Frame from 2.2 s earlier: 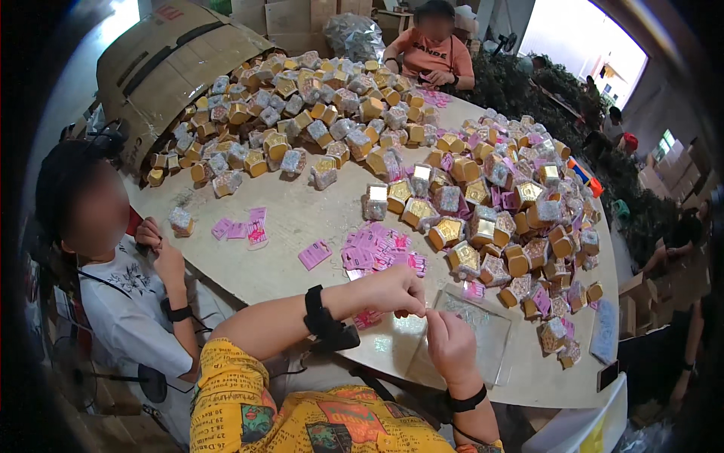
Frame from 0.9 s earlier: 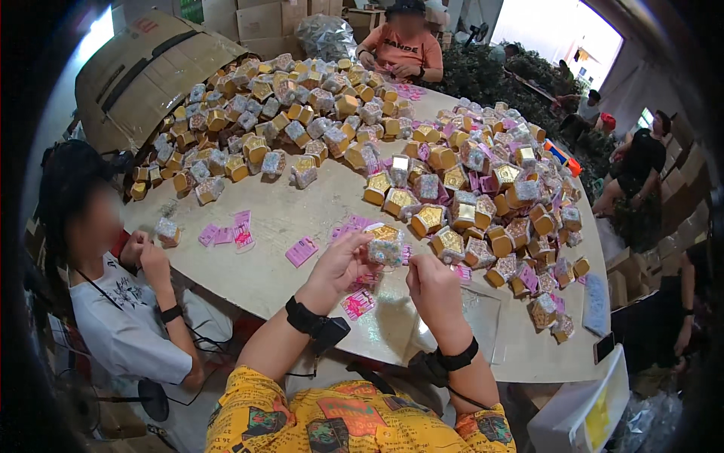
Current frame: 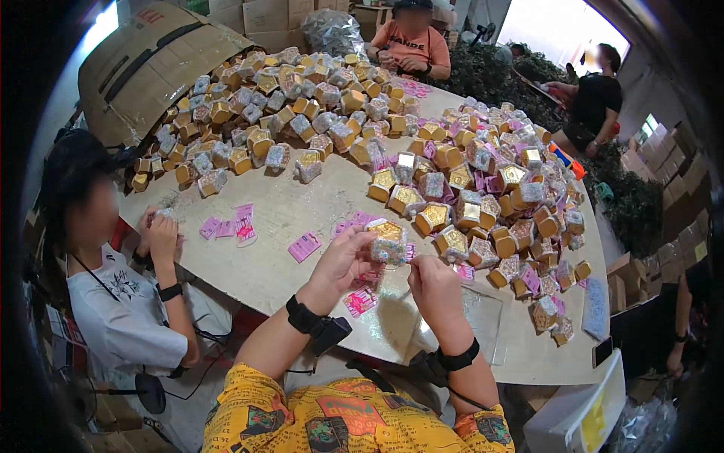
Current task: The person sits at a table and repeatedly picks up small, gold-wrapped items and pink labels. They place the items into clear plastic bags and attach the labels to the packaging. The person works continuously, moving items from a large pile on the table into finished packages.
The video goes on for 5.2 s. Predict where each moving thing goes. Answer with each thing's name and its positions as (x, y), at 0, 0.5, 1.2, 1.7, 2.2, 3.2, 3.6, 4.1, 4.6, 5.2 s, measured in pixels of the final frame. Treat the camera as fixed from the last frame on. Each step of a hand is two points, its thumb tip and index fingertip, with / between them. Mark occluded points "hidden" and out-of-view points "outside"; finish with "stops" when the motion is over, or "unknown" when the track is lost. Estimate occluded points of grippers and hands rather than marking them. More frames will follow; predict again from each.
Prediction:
gold house-shaped lantern ornament: (388, 242) (387, 242) (389, 241) (390, 245) (393, 246) (399, 254) (465, 230) hidden hidden hidden
left hand: (371, 232)/(374, 227) (373, 232)/(375, 227) (377, 234)/(372, 225) (378, 234)/(374, 230) (381, 235)/(376, 231) (385, 245)/(384, 243) (389, 255)/(392, 254) (357, 249)/(360, 219) (354, 241)/(351, 224) (337, 231)/(333, 233)
right hand: (412, 269)/(416, 266) (412, 269)/(417, 267) (412, 269)/(418, 269) (414, 271)/(418, 270) (413, 271)/(419, 270) (411, 277)/(417, 280) (491, 229)/(493, 234) (457, 313)/(459, 295) (462, 304)/(464, 301) (466, 309)/(469, 307)

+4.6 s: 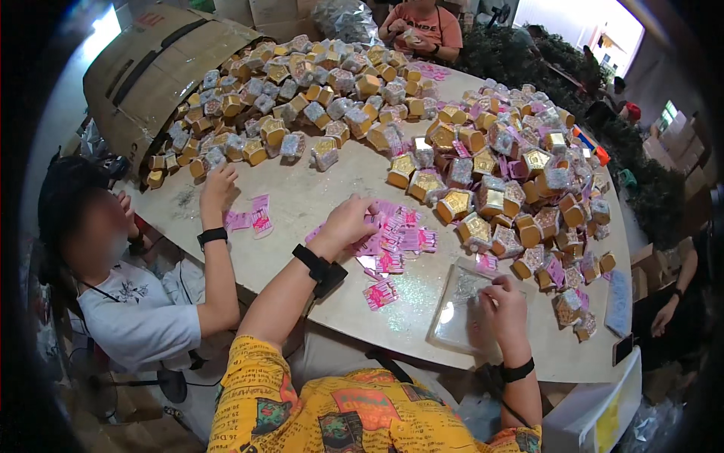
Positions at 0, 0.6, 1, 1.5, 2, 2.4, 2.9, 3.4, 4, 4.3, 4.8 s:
pink paper tag: (374, 220) (369, 232) (385, 243) (424, 264) (427, 272) (423, 275) (422, 282) (426, 286) (419, 311) (418, 318) (430, 270)
left hand: (374, 229)/(371, 211) (355, 219)/(352, 221) (376, 234)/(375, 234) (404, 258)/(405, 257) (384, 263)/(384, 258) (392, 269)/(401, 253) (400, 268)/(414, 247) (416, 278)/(441, 261) (417, 303)/(428, 295) (411, 308)/(434, 294) (424, 277)/(416, 276)
right hand: (485, 296)/(487, 293) (489, 302)/(492, 299) (498, 296)/(499, 293) (440, 285)/(442, 282) (443, 266)/(443, 262) (430, 267)/(430, 263) (427, 276)/(427, 274) (433, 278)/(433, 274) (432, 295)/(428, 289) (421, 298)/(415, 296) (435, 288)/(432, 277)

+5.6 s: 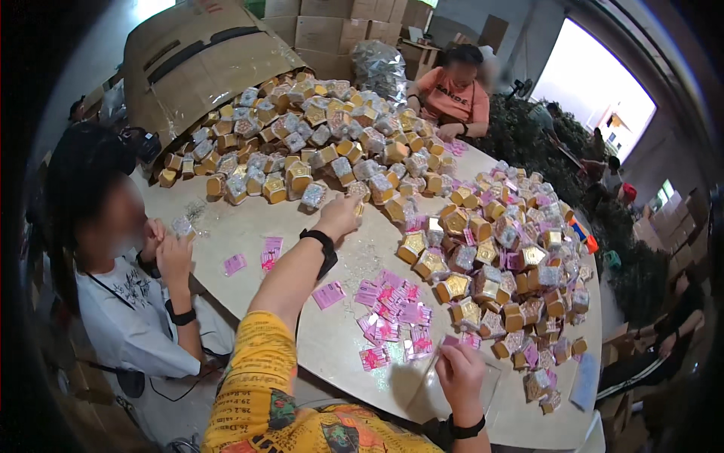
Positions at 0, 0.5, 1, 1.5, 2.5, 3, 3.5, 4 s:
pink paper tag: (450, 342) (409, 299) (407, 317) (408, 317) (407, 317) (406, 319) (411, 325) (409, 326)
gold house-shaped lantern ornament: (355, 205) (398, 268) (403, 279) (405, 281) (407, 279) (409, 276) (412, 291) (411, 288)
left hand: (358, 218)/(358, 200) (389, 269)/(394, 259) (398, 284)/(389, 265) (402, 289)/(386, 266) (407, 295)/(383, 263) (406, 292)/(386, 261) (410, 305)/(396, 277) (410, 303)/(391, 275)
right hand: (441, 357)/(444, 351) (419, 303)/(421, 299) (414, 305)/(419, 300) (416, 306)/(422, 304) (422, 305)/(421, 305) (420, 308)/(416, 309) (426, 310)/(422, 313) (420, 309)/(415, 316)

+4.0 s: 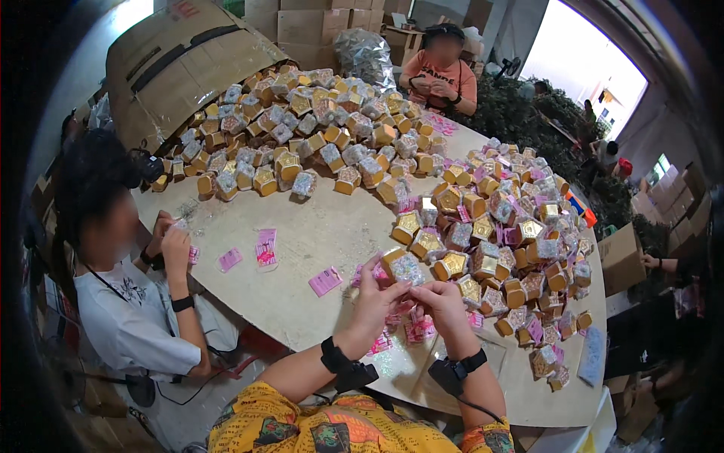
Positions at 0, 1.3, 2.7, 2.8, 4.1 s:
left hand: (404, 282)/(383, 256) (353, 343)/(346, 310) (348, 327)/(337, 287) (348, 327)/(337, 288) (357, 348)/(360, 314)
right hand: (415, 288)/(411, 295) (364, 204)/(373, 169) (408, 303)/(392, 260) (404, 305)/(388, 260) (320, 120)/(329, 95)

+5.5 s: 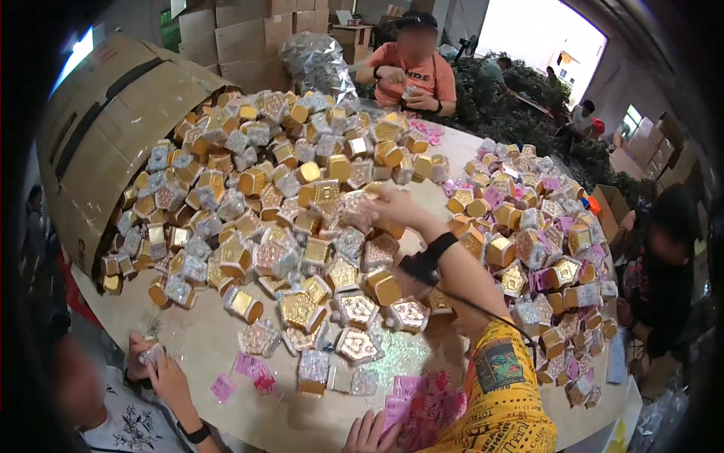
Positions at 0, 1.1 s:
right hand: (360, 209)/(369, 187) (446, 200)/(448, 189)

